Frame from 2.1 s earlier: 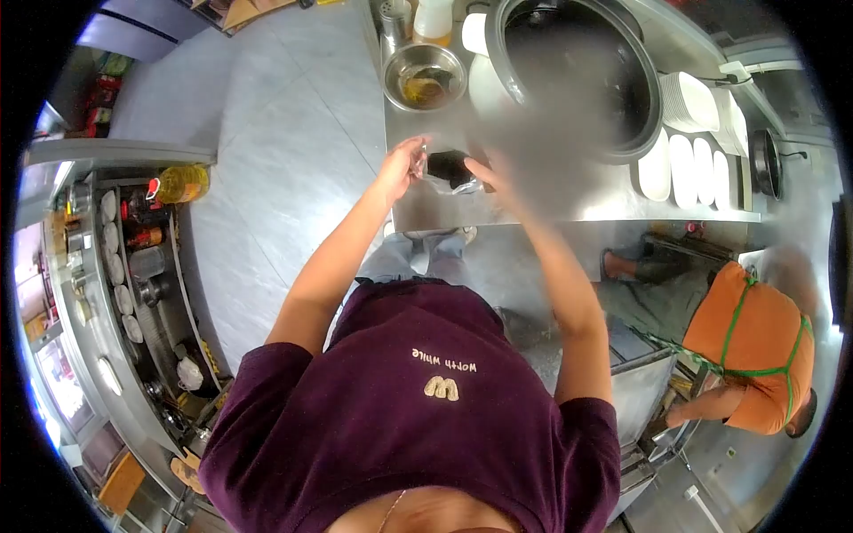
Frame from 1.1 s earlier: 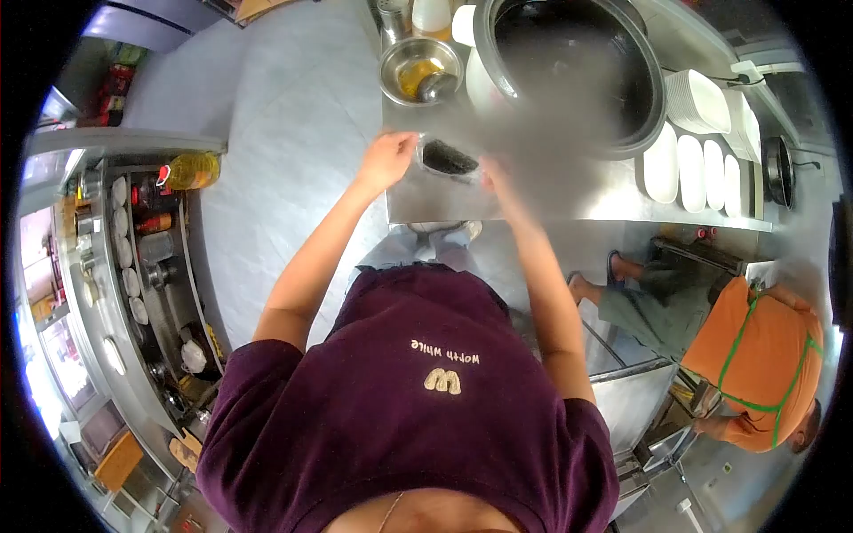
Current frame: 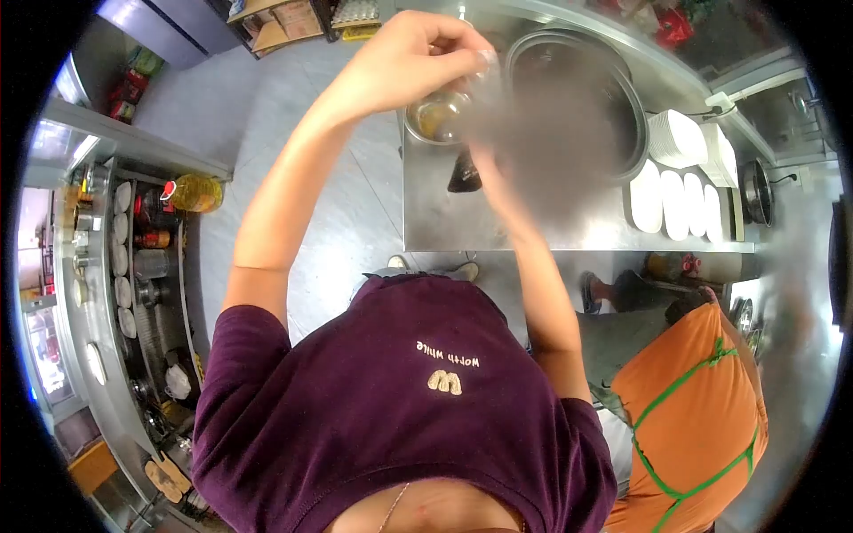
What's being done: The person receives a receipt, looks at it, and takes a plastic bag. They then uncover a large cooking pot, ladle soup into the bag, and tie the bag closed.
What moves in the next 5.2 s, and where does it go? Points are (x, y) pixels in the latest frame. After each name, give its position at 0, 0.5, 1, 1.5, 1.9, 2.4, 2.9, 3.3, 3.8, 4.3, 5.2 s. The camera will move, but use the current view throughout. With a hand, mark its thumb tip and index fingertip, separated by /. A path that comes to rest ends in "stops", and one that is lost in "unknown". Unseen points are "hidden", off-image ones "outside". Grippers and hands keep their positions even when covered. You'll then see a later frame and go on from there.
clear plastic bag of dark liquid: (465, 167) (494, 227) (518, 219) (546, 210) (557, 163) (527, 147) (524, 141) (515, 132) (487, 130) (510, 143) (553, 168)
left hand: (488, 61)/(489, 66) (480, 71)/(484, 73) (542, 163)/(599, 157) (504, 110)/(474, 129) (566, 92)/(568, 96) (546, 107)/(543, 93) (544, 103)/(544, 95) (529, 92)/(530, 89) (505, 87)/(507, 85) (507, 100)/(510, 75) (574, 130)/(575, 118)
right hand: (473, 149)/(466, 136) (485, 200)/(473, 204) (511, 174)/(493, 174) (538, 186)/(526, 172) (578, 134)/(578, 108) (550, 120)/(558, 86) (540, 136)/(553, 105) (564, 134)/(572, 104) (533, 86)/(559, 38) (541, 72)/(579, 42) (591, 147)/(602, 120)

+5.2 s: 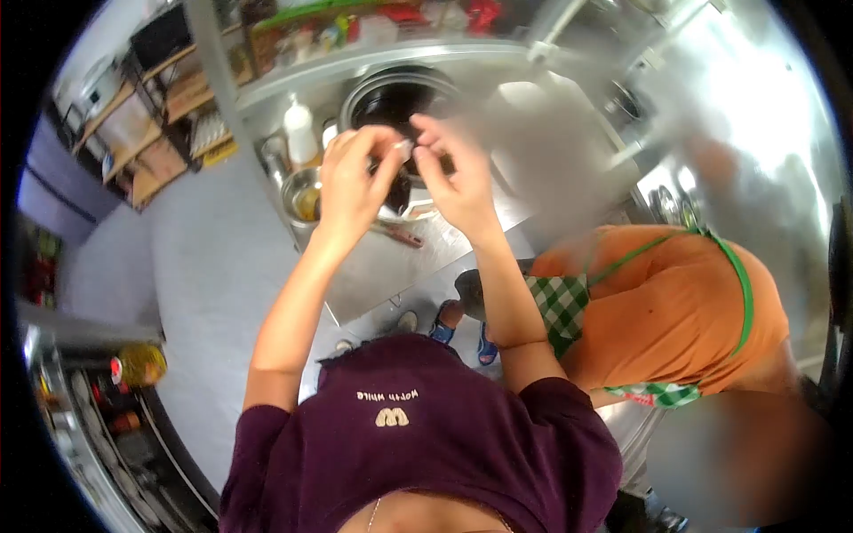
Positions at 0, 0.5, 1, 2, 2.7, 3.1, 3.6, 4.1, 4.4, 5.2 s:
clear plastic bag of dark liquid: (397, 187) (429, 208) (403, 219) (503, 212) (488, 227) hidden hidden hidden hidden hidden
left hand: (398, 150)/(394, 141) (438, 172)/(437, 163) (410, 188)/(404, 181) (497, 186)/(491, 185) (458, 221)/(458, 220) (421, 232)/(423, 223) (257, 301)/(251, 293) (128, 435)/(128, 430) (98, 441)/(101, 440) (75, 431)/(76, 431)
right hand: (416, 154)/(413, 131) (446, 169)/(446, 169) (424, 176)/(421, 179) (547, 126)/(540, 140) (485, 170)/(484, 171) (425, 214)/(412, 208) (271, 296)/(276, 282) (118, 436)/(128, 438) (90, 419)/(91, 419) (67, 397)/(62, 388)

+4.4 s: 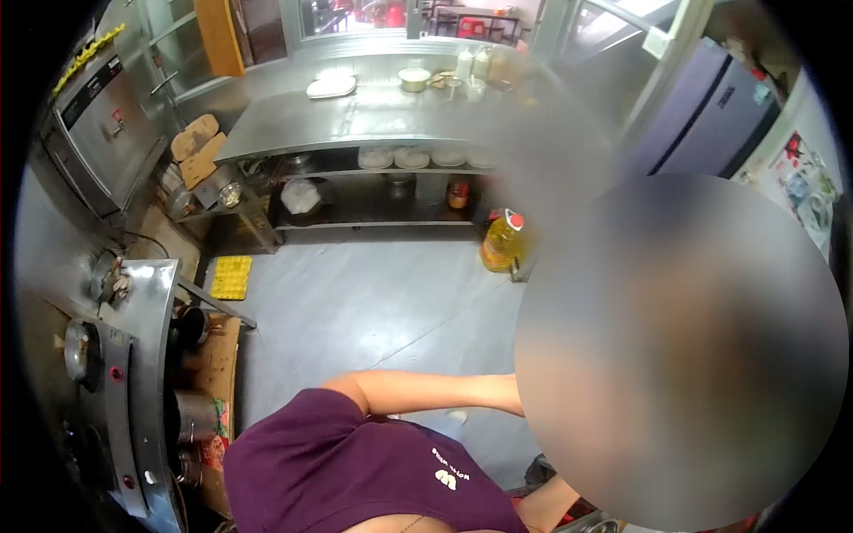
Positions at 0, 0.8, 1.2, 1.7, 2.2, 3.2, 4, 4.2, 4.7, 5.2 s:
clear plastic bag of dark liquid: hidden hidden (478, 81) (479, 108) hidden hidden hidden hidden hidden hidden
left hand: (582, 408)/(575, 402) (516, 173)/(515, 174) (454, 115)/(451, 111) (479, 348)/(476, 345) outside unknown
right hand: (601, 398)/(603, 408) (568, 214)/(575, 207) (551, 234)/(554, 236) (539, 355)/(544, 358) (482, 530)/(481, 532) outside unknown

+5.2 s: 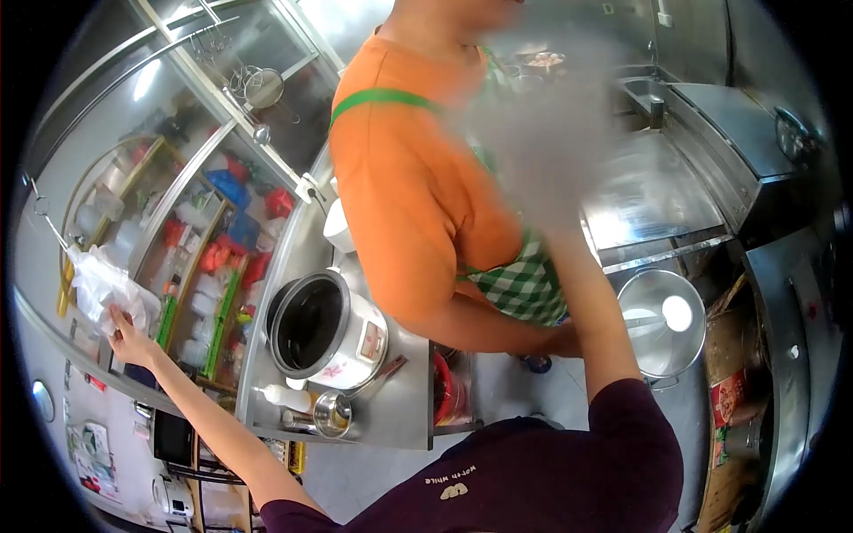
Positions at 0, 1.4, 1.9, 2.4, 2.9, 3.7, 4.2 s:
empty clear plastic bag: hidden (250, 309) (381, 341) (383, 355) (369, 346) (375, 357) (384, 353)
left hand: (115, 307)/(117, 310) (268, 320)/(262, 325) (392, 349)/(373, 342) (355, 378)/(350, 364) (333, 364)/(337, 364) (371, 351)/(373, 350) (379, 355)/(372, 344)
right hand: (505, 123)/(513, 103) (490, 247)/(498, 204) (397, 344)/(390, 333) (393, 331)/(388, 336) (397, 354)/(397, 313) (394, 369)/(395, 353) (400, 366)/(404, 359)

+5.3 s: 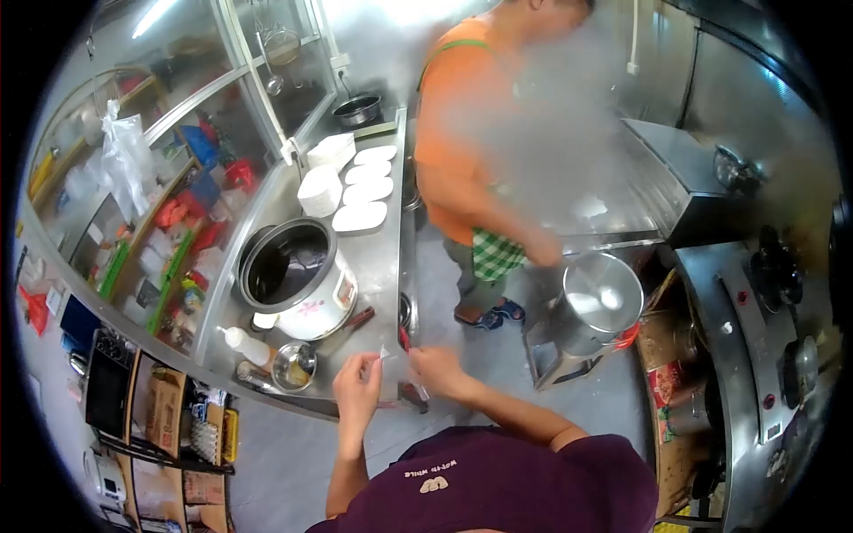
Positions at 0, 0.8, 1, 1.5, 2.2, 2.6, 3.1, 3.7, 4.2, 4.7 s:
empty clear plastic bag: (392, 360) (367, 372) (384, 341) (420, 297) (408, 302) (369, 332) (323, 365) (330, 354) (334, 358) (332, 376)
left hand: (379, 363)/(374, 360) (338, 365)/(334, 375) (352, 331)/(349, 344) (382, 298)/(382, 307) (368, 299)/(380, 307) (341, 337)/(353, 340) (300, 358)/(315, 359) (304, 369)/(314, 367) (298, 381)/(308, 378) (307, 390)/(318, 385)
right hand: (413, 362)/(419, 359) (388, 375)/(377, 360) (413, 345)/(400, 331) (456, 281)/(450, 280) (436, 278)/(429, 277) (387, 303)/(382, 302) (346, 356)/(328, 356) (344, 327)/(324, 323) (366, 317)/(352, 313) (339, 358)/(335, 357)

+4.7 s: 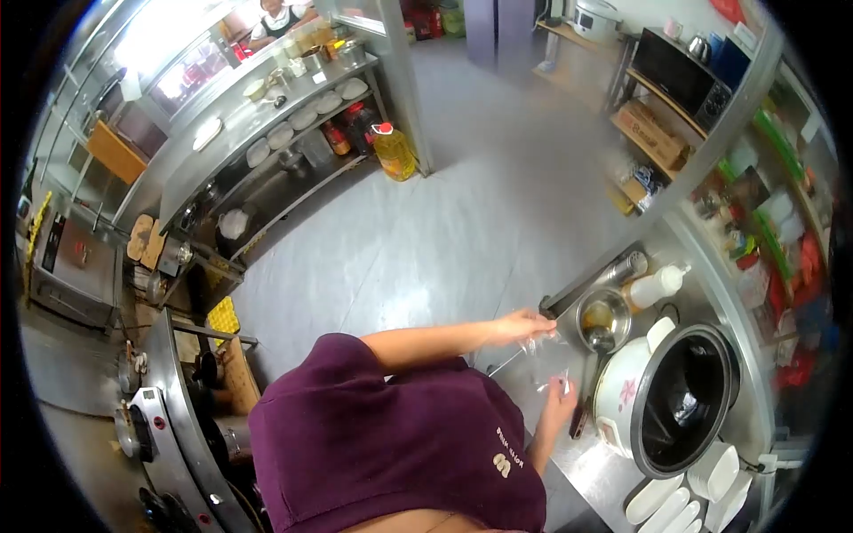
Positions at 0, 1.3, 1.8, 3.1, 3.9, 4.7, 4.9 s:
empty clear plastic bag: (548, 360) (546, 364) (530, 372) (570, 390) stops
metal ladle with wooden handle: (589, 380) (589, 380) (589, 380) (675, 378) hidden (673, 450) (672, 448)
left hand: (554, 326)/(551, 339) (554, 326)/(556, 337) (557, 341)/(557, 349) (575, 359)/(575, 365) stops
right hand: (556, 381)/(563, 377) (573, 396)/(582, 385) (523, 389)/(559, 360) (617, 450)/(634, 444) (665, 459)/(671, 460) (667, 488)/(671, 485) (672, 501)/(669, 500)

